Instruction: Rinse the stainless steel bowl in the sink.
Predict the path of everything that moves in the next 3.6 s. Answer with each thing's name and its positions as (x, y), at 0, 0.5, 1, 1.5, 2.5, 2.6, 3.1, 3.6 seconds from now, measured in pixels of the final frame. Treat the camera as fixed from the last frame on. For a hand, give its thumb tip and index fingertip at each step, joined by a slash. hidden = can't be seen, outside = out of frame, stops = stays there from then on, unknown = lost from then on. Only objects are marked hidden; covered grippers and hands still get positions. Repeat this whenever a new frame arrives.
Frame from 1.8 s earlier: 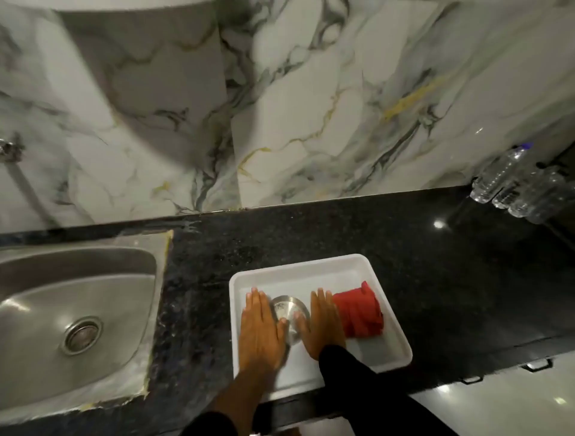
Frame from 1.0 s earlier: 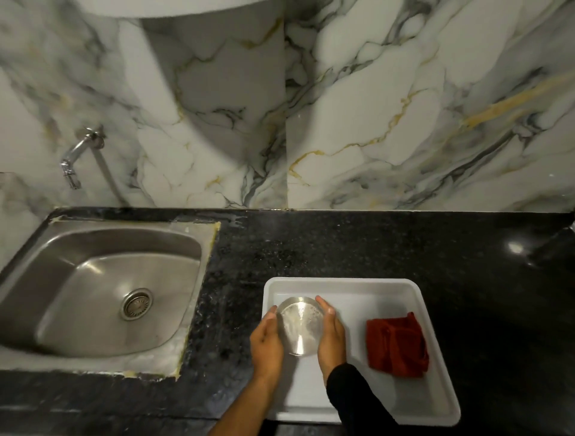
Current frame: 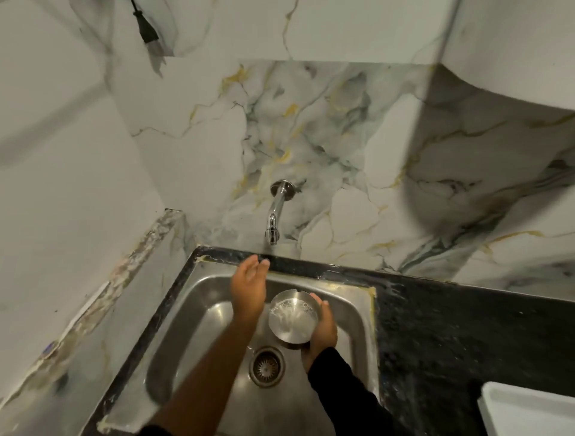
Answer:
stainless steel bowl: (293, 316) (270, 293) (265, 282) (265, 282) (273, 292) (275, 299) (267, 293) (274, 304)
left hand: (267, 262)/(258, 260) (281, 235)/(276, 237) (277, 238)/(279, 231) (276, 239)/(280, 233) (283, 234)/(276, 237) (286, 232)/(268, 239) (289, 231)/(264, 237) (277, 230)/(267, 234)
right hand: (323, 301)/(307, 297) (290, 279)/(284, 281) (282, 270)/(277, 274) (285, 270)/(280, 272) (294, 280)/(290, 279) (299, 286)/(293, 283) (274, 292)/(271, 283) (276, 308)/(272, 301)

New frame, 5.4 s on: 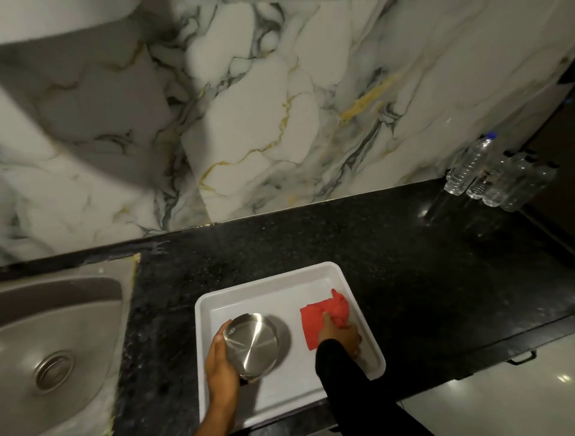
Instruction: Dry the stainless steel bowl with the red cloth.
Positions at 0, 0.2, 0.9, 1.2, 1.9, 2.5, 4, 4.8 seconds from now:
stainless steel bowl: (251, 344) (231, 348) (32, 356) outside outside outside outside outside
red cloth: (323, 318) (309, 315) outside outside outside outside outside outside
left hand: (217, 333)/(232, 321) (197, 340)/(211, 326) outside/(25, 344) outside outside outside outside outside
right hand: (327, 312)/(343, 321) (305, 315)/(321, 308) (18, 369)/(26, 350) outside outside outside outside outside

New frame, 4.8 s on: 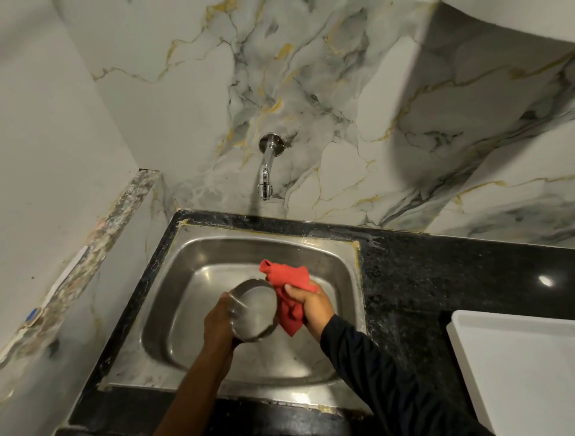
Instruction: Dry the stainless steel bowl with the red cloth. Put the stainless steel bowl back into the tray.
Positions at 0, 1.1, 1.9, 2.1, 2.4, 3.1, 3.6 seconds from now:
stainless steel bowl: (253, 310) (253, 284) (487, 383) (528, 393) (535, 387) (531, 381) (524, 386)
red cloth: (289, 293) (290, 328) outside outside outside outside outside
left hand: (228, 295)/(239, 305) (229, 294)/(234, 288) (466, 368)/(458, 361) (500, 374)/(498, 365) (506, 370)/(510, 362) (505, 370)/(511, 375) (500, 378)/(503, 387)
right hand: (288, 289)/(280, 280) (293, 338)/(287, 314) outside outside outside (559, 391)/(535, 366) (552, 395)/(526, 376)

